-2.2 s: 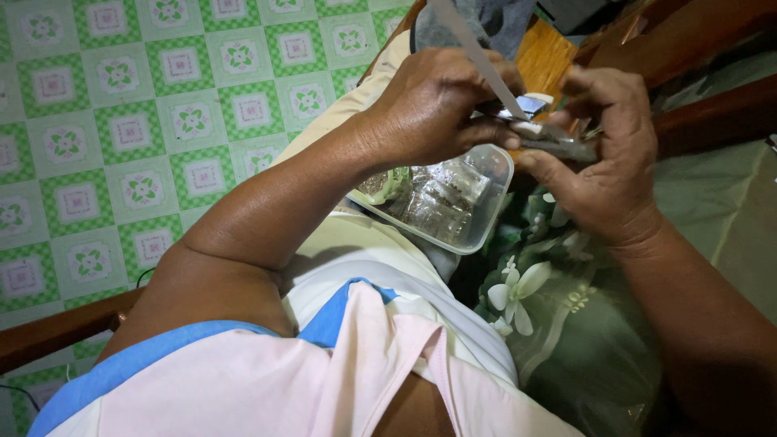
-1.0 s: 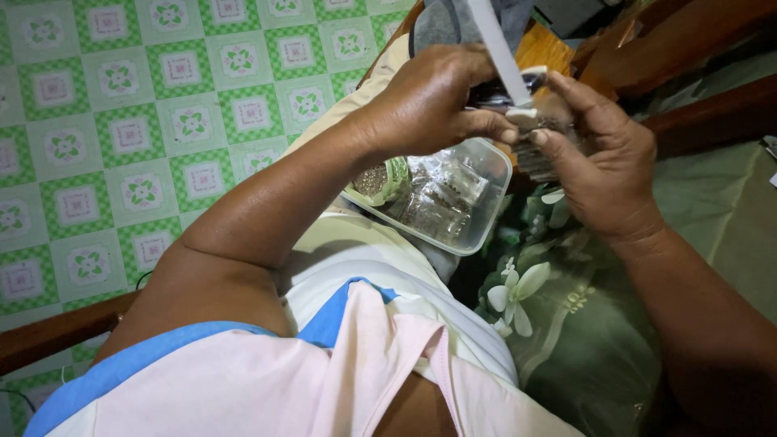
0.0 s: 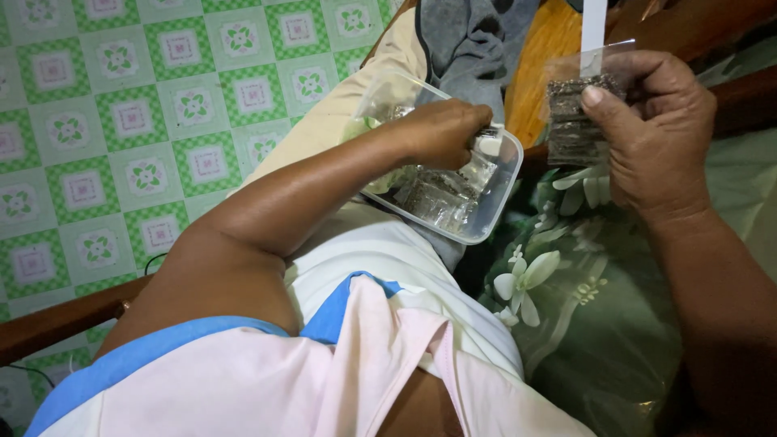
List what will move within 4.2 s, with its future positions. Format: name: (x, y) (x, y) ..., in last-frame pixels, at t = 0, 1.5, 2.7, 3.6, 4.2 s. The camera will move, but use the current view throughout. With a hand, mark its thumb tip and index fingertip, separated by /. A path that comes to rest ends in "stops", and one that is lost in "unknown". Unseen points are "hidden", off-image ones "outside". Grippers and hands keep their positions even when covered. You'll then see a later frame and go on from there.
small white stapler: (488, 140) (492, 175) (505, 41) (506, 52) (509, 20)
white paper strip with stapled spice packets: (584, 109) (589, 106) (571, 112) (589, 107) (557, 107)
small clear spice packet: hidden hidden (528, 104) (547, 97) (557, 94)
left hand: (457, 148)/(477, 140) (472, 180)/(487, 181) (525, 80)/(533, 73) (530, 76)/(519, 76) (548, 51)/(550, 29)
right hand: (584, 89)/(604, 70) (596, 77)/(654, 6) (560, 114)/(569, 106) (595, 96)/(590, 65) (561, 114)/(616, 14)

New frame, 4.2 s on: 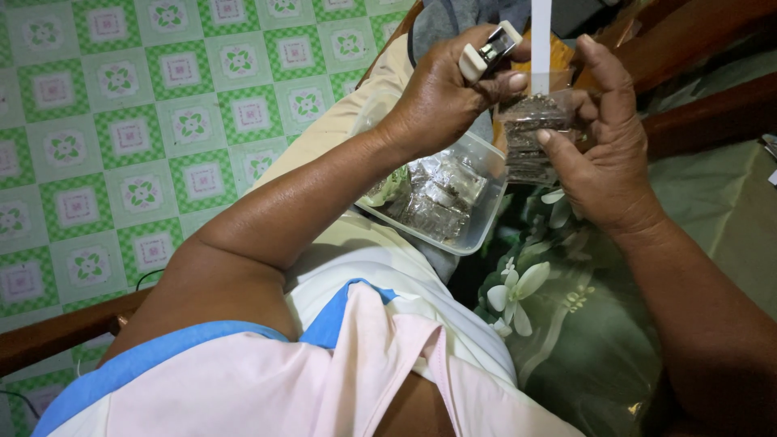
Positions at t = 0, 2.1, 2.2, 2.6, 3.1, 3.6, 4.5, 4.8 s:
small white stapler: (490, 51) (491, 63) (491, 66) (500, 75) (503, 82) (510, 89) stops
white paper strip with stapled spice packets: (537, 127) (525, 110) (525, 113) (532, 138) (534, 142) (542, 145) stops
left hand: (526, 78)/(528, 59) (518, 84)/(508, 87) (520, 86)/(511, 87) (530, 96)/(518, 98) (530, 100)/(514, 102) (536, 108)/(516, 107) stops
right hand: (542, 133)/(585, 46) (542, 193)/(613, 102) (549, 170)/(609, 87) (541, 135)/(538, 117) (545, 130)/(549, 125) (551, 129)/(552, 121) (558, 125)/(560, 116) (557, 125)/(558, 117)

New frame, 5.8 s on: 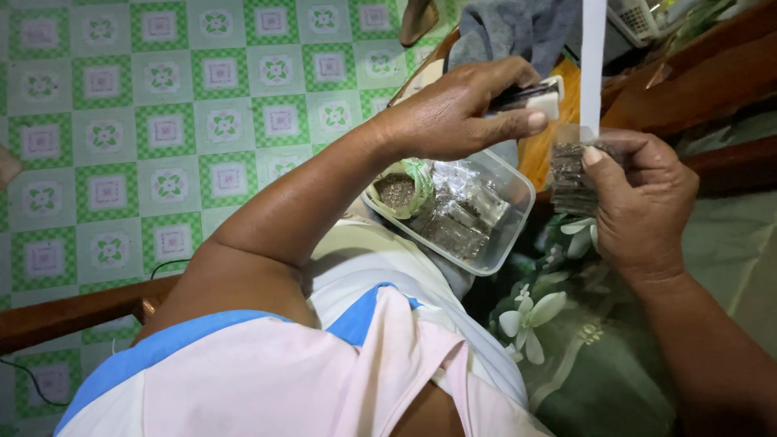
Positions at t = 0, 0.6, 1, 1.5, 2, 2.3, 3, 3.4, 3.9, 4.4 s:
small white stapler: (532, 97) (546, 131) (557, 139) (565, 142) (561, 153) (560, 130) (515, 89) (510, 108) (487, 211) (467, 224)
white paper strip with stapled spice packets: (580, 165) (575, 161) (579, 164) (582, 164) (574, 171) (570, 151) (587, 156) (590, 155) (603, 151) (595, 154)
left hand: (543, 121)/(526, 99) (550, 168)/(547, 116) (555, 164)/(542, 135) (559, 156)/(551, 128) (552, 157)/(548, 140) (558, 153)/(553, 121) (528, 116)/(504, 101) (516, 126)/(495, 117) (466, 213)/(469, 217) (450, 213)/(452, 212)
right hand: (593, 151)/(593, 145) (577, 161)/(580, 156) (577, 166)/(583, 161) (565, 171)/(609, 114) (571, 166)/(587, 148) (568, 161)/(586, 121) (596, 141)/(612, 127) (611, 130)/(632, 119) (634, 121)/(652, 118) (620, 125)/(640, 117)

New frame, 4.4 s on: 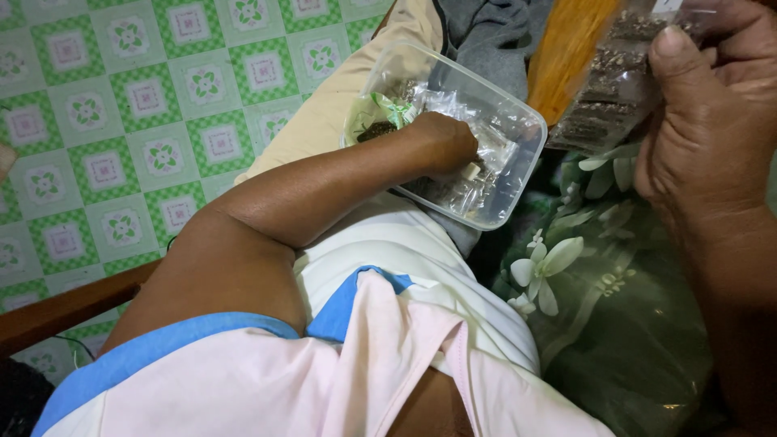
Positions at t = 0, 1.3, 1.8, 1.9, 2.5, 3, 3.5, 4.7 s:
small white stapler: (472, 170) (489, 196) (487, 187) (492, 179) (506, 25) outside outside (533, 84)
white paper strip with stapled spice packets: (624, 73) (626, 75) (622, 72) (623, 71) (620, 68) (577, 82) (583, 90) (585, 94)
small clear spice packet: hidden hidden hidden hidden (505, 90) (534, 81) (539, 91) (564, 100)
left hand: (452, 160)/(454, 158) (476, 187)/(494, 191) (473, 181)/(485, 181) (475, 175)/(493, 177) (515, 67)/(522, 46) (546, 33)/(538, 22) (564, 13)/outside (545, 71)/(554, 59)
right hand: (661, 29)/(690, 12) (661, 38)/(692, 15) (649, 42)/(678, 15) (650, 42)/(688, 6) (645, 59)/(632, 32) (570, 88)/(578, 63) (580, 77)/(591, 68) (580, 82)/(587, 73)

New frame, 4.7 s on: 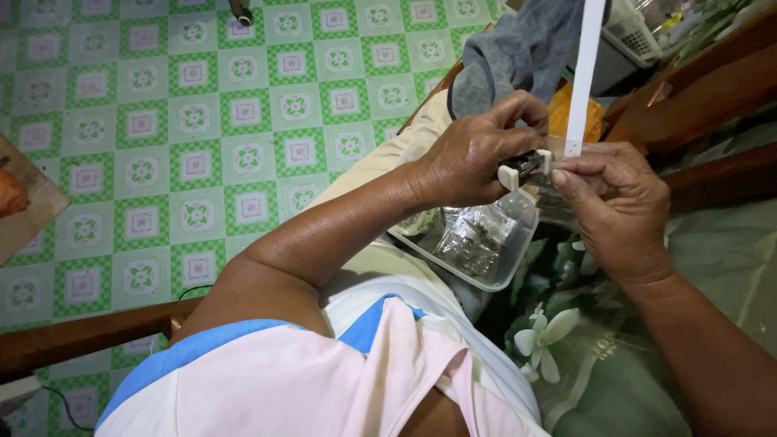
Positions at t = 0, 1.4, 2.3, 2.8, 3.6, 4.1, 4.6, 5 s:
small white stapler: (524, 169) (508, 114) (529, 121) (528, 125) (525, 123) (501, 108) (509, 140) (524, 154)
white paper strip with stapled spice packets: (565, 180) (546, 177) (547, 180) (549, 181) (559, 181) (561, 175) (552, 174) (551, 180)
small clear spice packet: (549, 182) (530, 157) (541, 164) hidden hidden hidden hidden hidden
left hand: (533, 161)/(538, 153) (536, 142)/(509, 133) (554, 136)/(535, 138) (555, 136)/(535, 135) (554, 133)/(541, 129) (516, 151)/(524, 102) (511, 186)/(525, 120) (519, 189)/(514, 141)
right hand: (560, 171)/(564, 165) (564, 176)/(578, 151) (566, 167)/(566, 148) (562, 167)/(562, 153) (568, 167)/(574, 162) (571, 166)/(571, 157) (558, 177)/(562, 173) (553, 180)/(555, 185)

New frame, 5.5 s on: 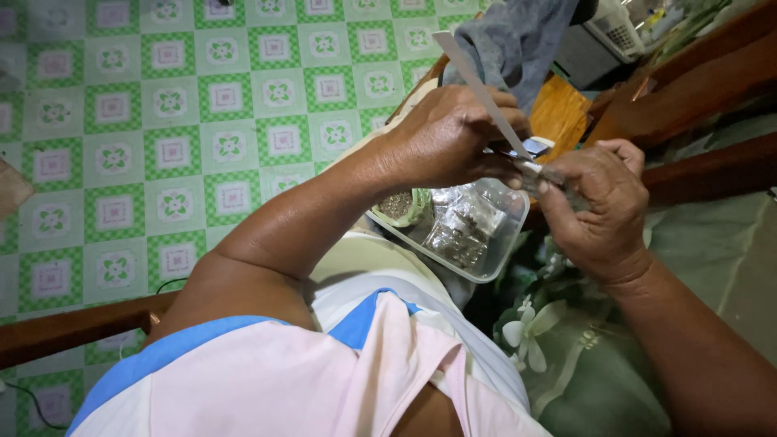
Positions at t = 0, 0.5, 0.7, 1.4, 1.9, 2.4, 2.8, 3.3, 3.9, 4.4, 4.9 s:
small white stapler: (524, 154) (524, 162) (525, 166) (510, 128) (479, 149) (437, 129) (466, 164) (472, 208) (477, 254) (477, 255) (471, 253)
white paper strip with stapled spice packets: (544, 175) (545, 179) (547, 183) (556, 163) (571, 163) (566, 164) (564, 166) (557, 169) stops
left hand: (527, 180)/(516, 143) (525, 184)/(515, 155) (530, 186)/(513, 159) (517, 173)/(507, 127) (451, 160)/(466, 151) (406, 124)/(419, 128) (446, 158)/(467, 160) (450, 211)/(440, 216) (471, 242)/(479, 247) (467, 240)/(474, 243) (458, 240)/(465, 242)
right hand: (545, 179)/(550, 179) (530, 183)/(548, 154) (532, 183)/(547, 161) (567, 154)/(574, 142) (583, 144)/(597, 138) (577, 149)/(589, 141) (572, 149)/(585, 142) (565, 153)/(579, 146) stops

